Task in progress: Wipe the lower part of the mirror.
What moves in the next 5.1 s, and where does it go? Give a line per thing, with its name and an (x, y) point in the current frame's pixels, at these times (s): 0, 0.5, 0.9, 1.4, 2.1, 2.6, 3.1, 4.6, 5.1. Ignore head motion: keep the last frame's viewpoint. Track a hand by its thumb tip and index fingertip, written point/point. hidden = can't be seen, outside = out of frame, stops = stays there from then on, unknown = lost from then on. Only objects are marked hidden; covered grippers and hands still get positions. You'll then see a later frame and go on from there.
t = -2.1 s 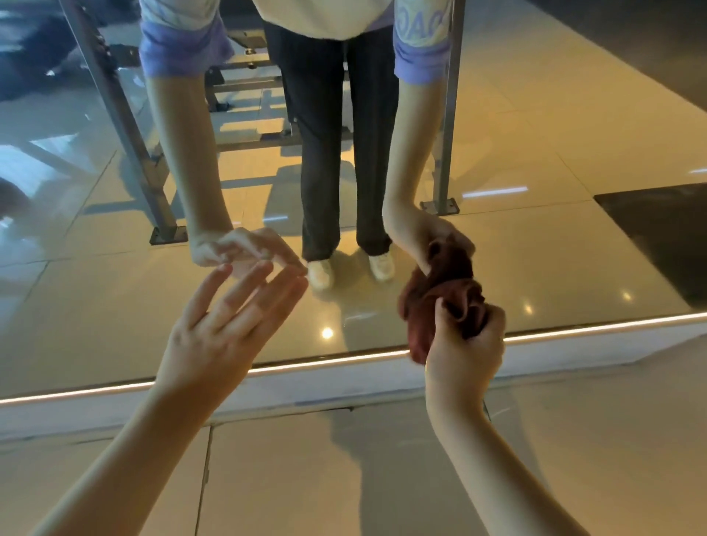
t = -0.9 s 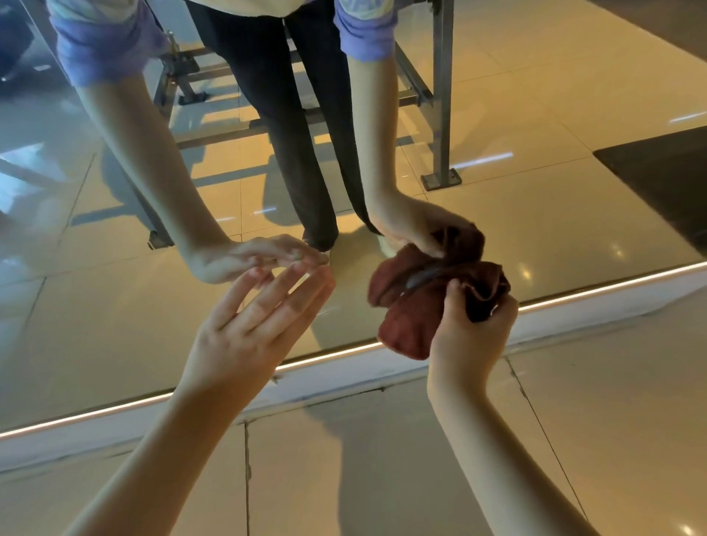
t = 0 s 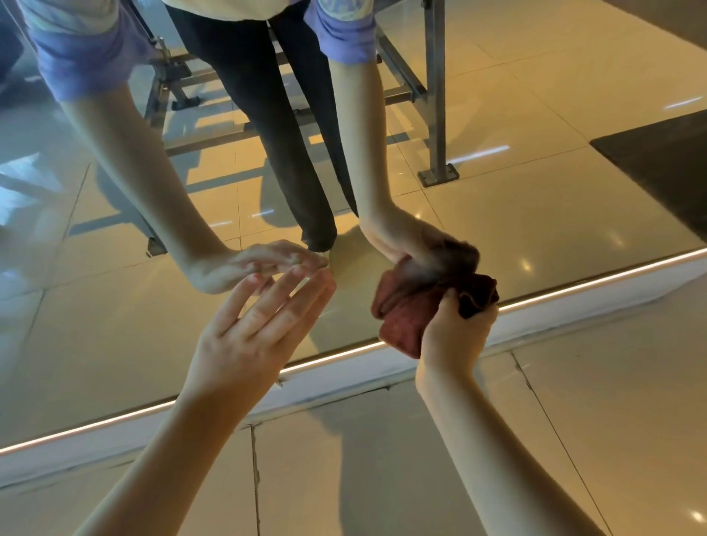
dark red cloth: (431, 306) (453, 290) (446, 264) (398, 281) (377, 294) (307, 335) (299, 339) (318, 342) (314, 343)
left hand: (289, 300)/(319, 270) (284, 298)/(317, 270) (271, 301)/(299, 272) (271, 303)/(299, 275) (221, 323)/(240, 300) (217, 324)/(241, 305) (197, 333)/(222, 312) (174, 333)/(192, 310) (166, 333)/(192, 312)
right hand: (453, 286)/(479, 275) (460, 277)/(482, 264) (437, 275)/(453, 262) (411, 299)/(409, 279) (372, 312)/(379, 293) (313, 343)/(315, 327) (313, 328)/(322, 324) (345, 322)/(364, 305) (334, 323)/(342, 313)

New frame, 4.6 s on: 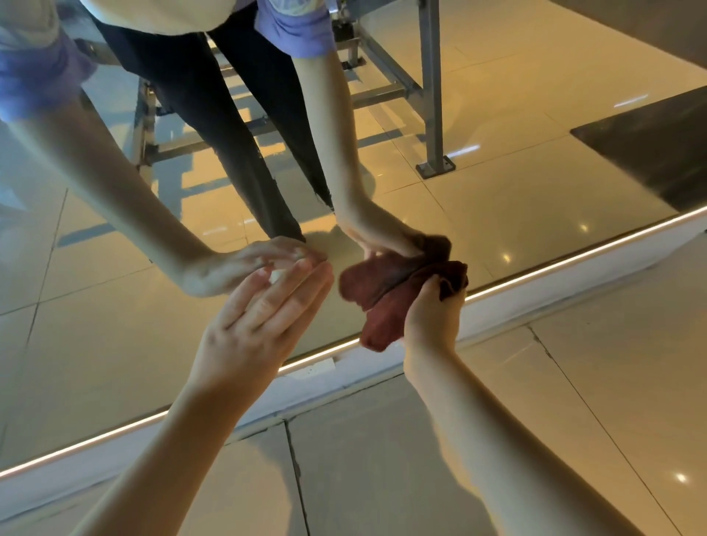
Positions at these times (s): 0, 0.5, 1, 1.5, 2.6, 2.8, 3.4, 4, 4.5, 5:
dark red cloth: (407, 301) (402, 302) (410, 294) (368, 295) (323, 304) (339, 297) (257, 327) (262, 327) (174, 369) (191, 362)
left hand: (286, 293)/(316, 262) (281, 292)/(317, 264) (276, 295)/(305, 265) (268, 299)/(296, 271) unknown
right hand: (438, 276)/(446, 263) (426, 279)/(424, 273) (423, 269)/(437, 262) (362, 284)/(379, 276) (329, 293)/(343, 280) (348, 276)/(366, 262) (263, 325)/(271, 305) (259, 321)/(277, 308) (194, 339)/(203, 334) (201, 337)/(222, 331)

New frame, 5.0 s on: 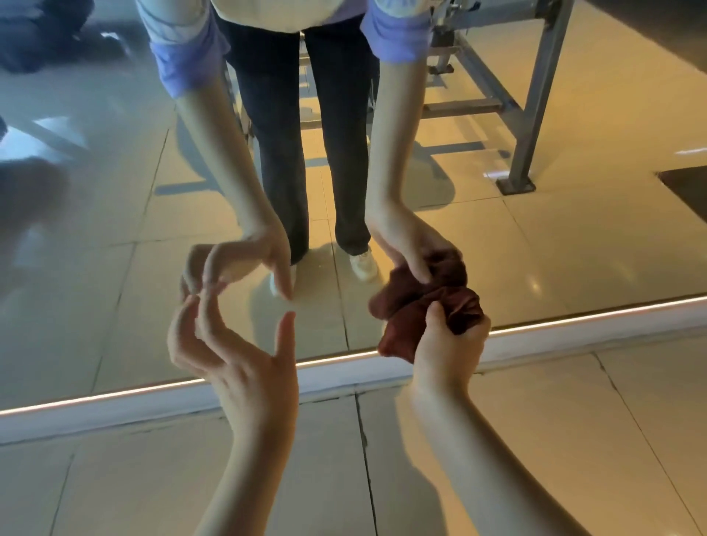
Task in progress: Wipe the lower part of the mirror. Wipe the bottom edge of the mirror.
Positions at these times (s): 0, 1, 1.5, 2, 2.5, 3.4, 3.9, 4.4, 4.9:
dark red cloth: (424, 318) (327, 341) (305, 335) (260, 349) (224, 351) (215, 345) (206, 343) (171, 352) (130, 358)
left hand: (283, 311)/(211, 290) (240, 323)/(172, 302) (303, 333)/(316, 336) (236, 342)/(226, 346) (189, 351)/(192, 352) (193, 343)/(188, 346) (186, 346)/(178, 348) (148, 359)/(141, 363) (115, 363)/(107, 361)
right hand: (439, 300)/(457, 298) (345, 318)/(358, 314) (308, 333)/(308, 340) (339, 318)/(355, 303) (315, 316)/(323, 312) (255, 317)/(202, 303) (195, 302)/(129, 289) (147, 312)/(101, 292) (74, 317)/(30, 297)

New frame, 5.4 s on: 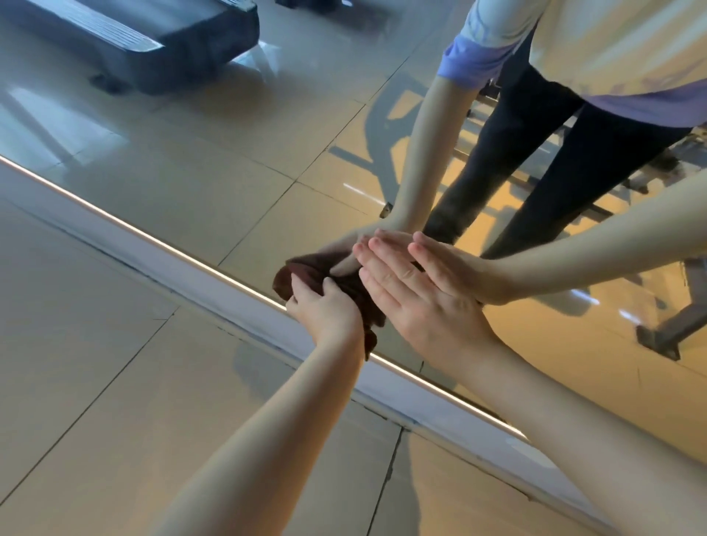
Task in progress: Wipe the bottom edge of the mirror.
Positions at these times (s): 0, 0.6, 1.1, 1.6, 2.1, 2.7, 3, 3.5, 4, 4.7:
dark red cloth: (326, 287) (296, 278) (288, 272) (243, 254) (250, 251) (213, 241) (201, 232) (156, 202) (128, 184) (97, 175)
left hand: (322, 281)/(302, 266) (286, 274)/(275, 269) (275, 269)/(275, 256) (237, 252)/(226, 239) (248, 247)/(236, 235) (206, 236)/(191, 224) (190, 226)/(175, 216) (147, 196)/(136, 187) (140, 205)/(115, 173) (112, 180)/(103, 174)
right hand: (399, 283)/(369, 245) (358, 256)/(334, 225) (326, 247)/(310, 219) (327, 254)/(298, 214) (320, 248)/(294, 211) (259, 219)/(244, 188) (234, 213)/(215, 181) (210, 204)/(180, 168) (173, 184)/(150, 151) (127, 165)/(114, 137)

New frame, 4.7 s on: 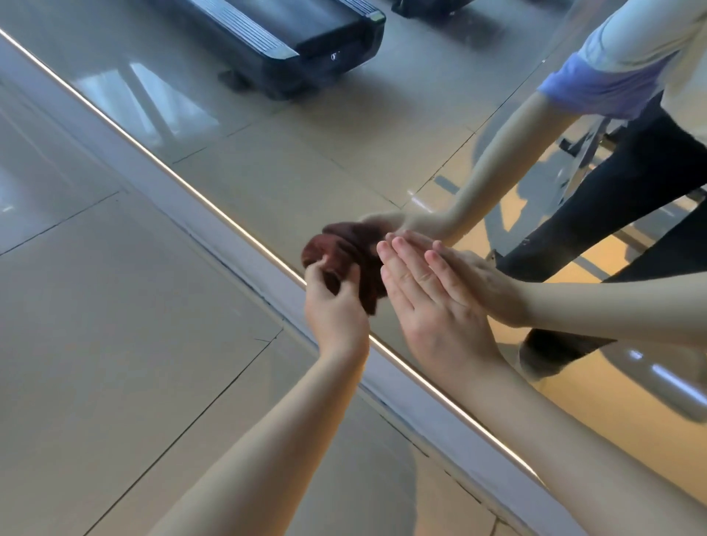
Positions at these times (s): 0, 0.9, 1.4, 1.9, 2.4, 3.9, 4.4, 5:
dark red cloth: (338, 261) (361, 276) (358, 275) (358, 272) (315, 234) (249, 175) (251, 183) (215, 155)
left hand: (349, 267)/(348, 264) (343, 252)/(344, 259) (346, 253)/(343, 260) (347, 251)/(340, 257) (303, 213)/(299, 220) (231, 148)/(234, 157) (230, 147)/(232, 161) (198, 124)/(201, 133)
right hand: (410, 281)/(391, 239) (457, 305)/(431, 252) (444, 299)/(422, 249) (447, 289)/(433, 241) (410, 246)/(396, 194) (327, 207)/(322, 171) (293, 172)/(281, 126) (286, 170)/(275, 126)

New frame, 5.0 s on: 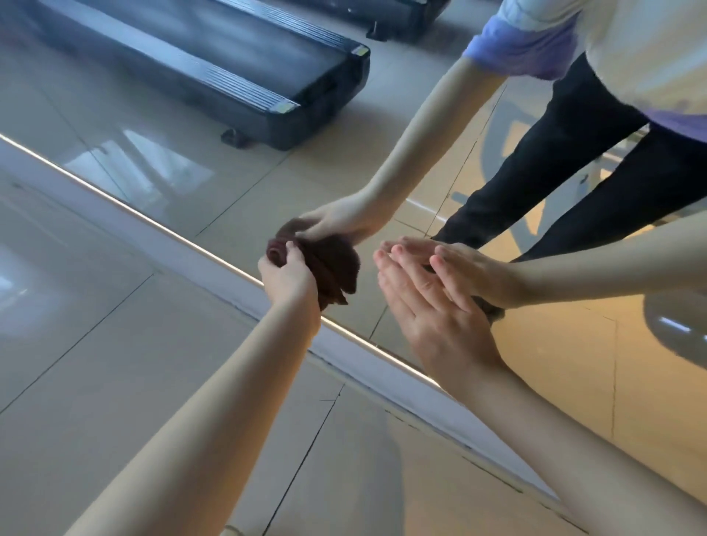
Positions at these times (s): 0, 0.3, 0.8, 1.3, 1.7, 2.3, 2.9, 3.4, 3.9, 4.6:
dark red cloth: (307, 266) (296, 270) (269, 239) (265, 241) (254, 239) (218, 221) (206, 206) (196, 196) (210, 186) (191, 182)
left hand: (289, 242)/(289, 247) (277, 243)/(275, 250) (253, 219)/(253, 223) (250, 227)/(252, 226) (231, 219)/(234, 219) (201, 209)/(206, 215) (187, 193)/(194, 197) (178, 181)/(185, 183) (195, 171)/(199, 173) (183, 171)/(187, 175)
right hand: (408, 288)/(391, 247) (389, 279)/(370, 237) (343, 264)/(329, 221) (308, 249)/(294, 213) (290, 232)/(276, 201) (271, 219)/(250, 187) (254, 211)/(226, 178) (246, 206)/(232, 177) (257, 207)/(240, 176) (261, 198)/(233, 155)

